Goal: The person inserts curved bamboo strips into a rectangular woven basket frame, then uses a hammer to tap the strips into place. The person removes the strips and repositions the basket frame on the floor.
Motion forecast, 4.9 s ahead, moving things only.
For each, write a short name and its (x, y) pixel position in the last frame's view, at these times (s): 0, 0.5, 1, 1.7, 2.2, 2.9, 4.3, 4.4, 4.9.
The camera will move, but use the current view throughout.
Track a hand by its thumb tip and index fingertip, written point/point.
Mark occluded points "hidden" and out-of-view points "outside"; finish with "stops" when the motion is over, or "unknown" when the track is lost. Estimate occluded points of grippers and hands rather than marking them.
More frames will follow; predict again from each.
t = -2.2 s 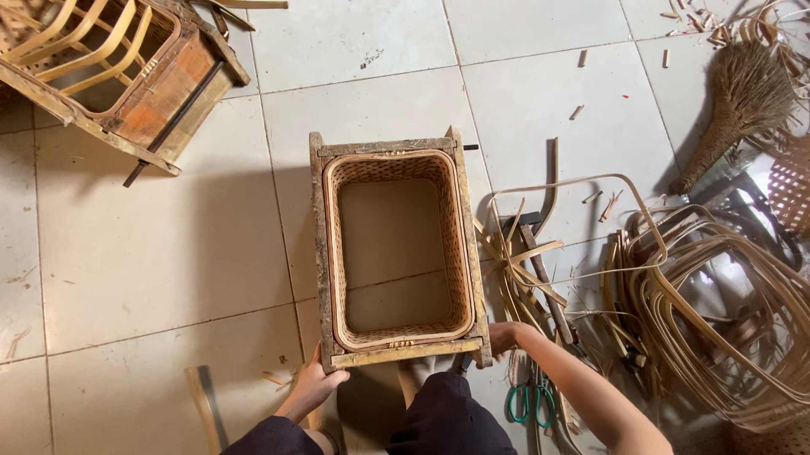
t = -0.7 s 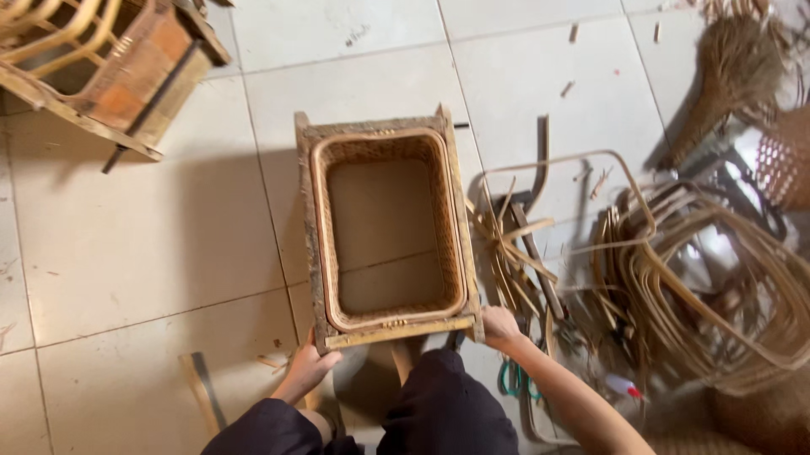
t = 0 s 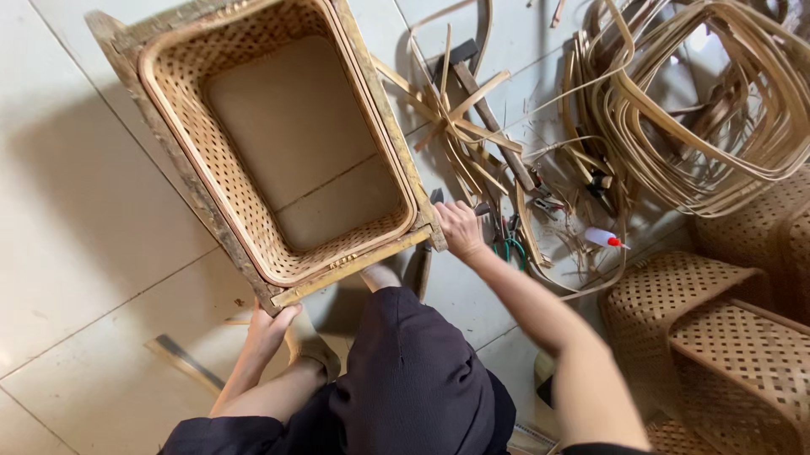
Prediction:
wooden mold frame with woven basket: (278, 139) (272, 140) (311, 145) (317, 150) (320, 154) (317, 163) (322, 189) stops
black metal socket wrench: (471, 210) (493, 224) hidden hidden hidden hidden outside outside outside
left hand: (296, 306)/(288, 287) (291, 308)/(290, 287) (301, 305)/(284, 293) (305, 299)/(265, 272) (306, 300)/(275, 287) (305, 306)/(275, 293) (167, 52)/(149, 66) (169, 63)/(166, 76) (156, 76)/(158, 91)
right hand: (438, 224)/(434, 209) (449, 237)/(432, 200) (442, 249)/(438, 238) (464, 237)/(449, 198) (451, 221)/(443, 201) (448, 223)/(440, 207) (367, 5)/outside (363, 10)/(372, 8) (325, 21)/(331, 20)

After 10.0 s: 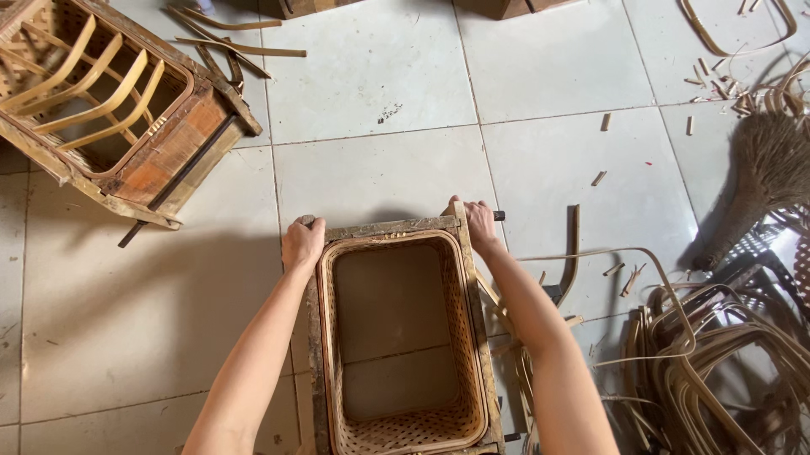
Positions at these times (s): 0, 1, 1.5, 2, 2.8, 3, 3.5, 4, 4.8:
right hand: (457, 215)/(460, 210) (453, 218)/(466, 216) (456, 218)/(465, 214) (455, 217)/(467, 216) (450, 216)/(457, 215) (456, 207)/(458, 206) (450, 207)/(454, 197) (488, 232)/(469, 197) (463, 214)/(461, 192)

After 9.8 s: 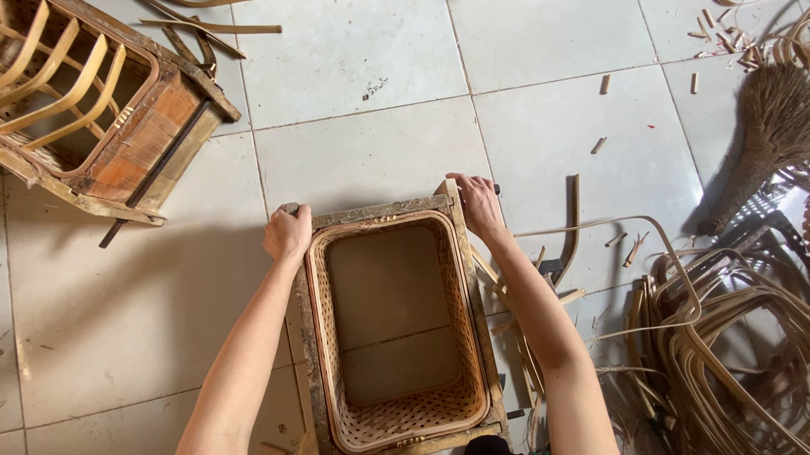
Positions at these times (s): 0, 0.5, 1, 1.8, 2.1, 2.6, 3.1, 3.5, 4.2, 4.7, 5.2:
wooden mold frame with woven basket: (396, 330) (396, 333) (391, 327) (389, 330) (391, 331) (389, 326) (388, 326) (388, 329) (391, 327) (387, 323) (379, 323)
black metal socket wrench: (478, 191) (485, 188) (493, 182) (489, 186) (489, 188) (495, 180) (492, 183) (490, 186) (493, 183) (508, 182) (522, 217)
right hand: (460, 194)/(453, 176) (464, 181)/(458, 171) (462, 180)/(456, 168) (459, 185)/(454, 171) (457, 185)/(453, 173) (459, 176)/(452, 161) (456, 186)/(453, 176) (456, 189)/(453, 181) (461, 182)/(454, 168) (473, 181)/(462, 165) (498, 217)/(492, 210)

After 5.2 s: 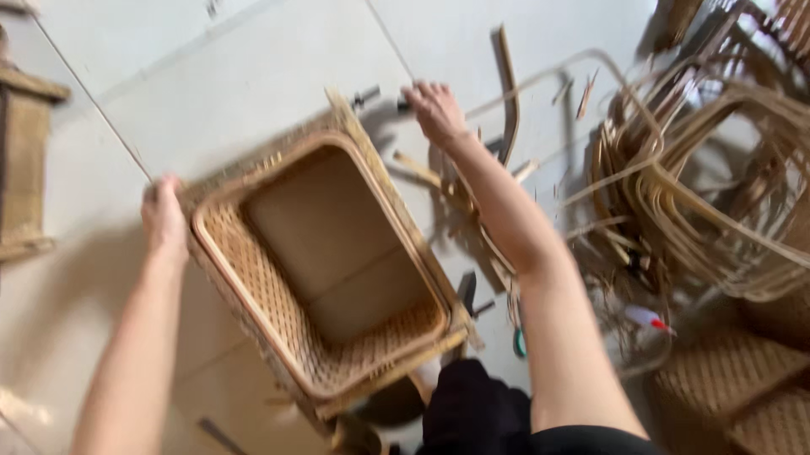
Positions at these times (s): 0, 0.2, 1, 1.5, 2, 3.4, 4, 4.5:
wooden mold frame with woven basket: (321, 263) (321, 240) (299, 229) (321, 246) (330, 244) (318, 247) (320, 240) (315, 240)
black metal socket wrench: (424, 102) (442, 100) stops
hammer with wooden handle: (526, 201) (526, 201) (526, 201) (526, 201) (526, 201) (554, 86) (535, 338) (460, 334)
left hand: (171, 177)/(175, 181) (201, 248)/(220, 235) (321, 395)/(317, 382) (326, 401)/(300, 361) (343, 395)/(295, 356) (377, 365)/(382, 331) (383, 354)/(376, 319) (384, 350)/(374, 322)
right hand: (421, 107)/(412, 100) (440, 191)/(441, 185) (473, 347)/(468, 314) (457, 335)/(464, 298) (459, 328)/(466, 295) (536, 93)/(550, 86) (530, 351)/(523, 343) (461, 359)/(456, 329)

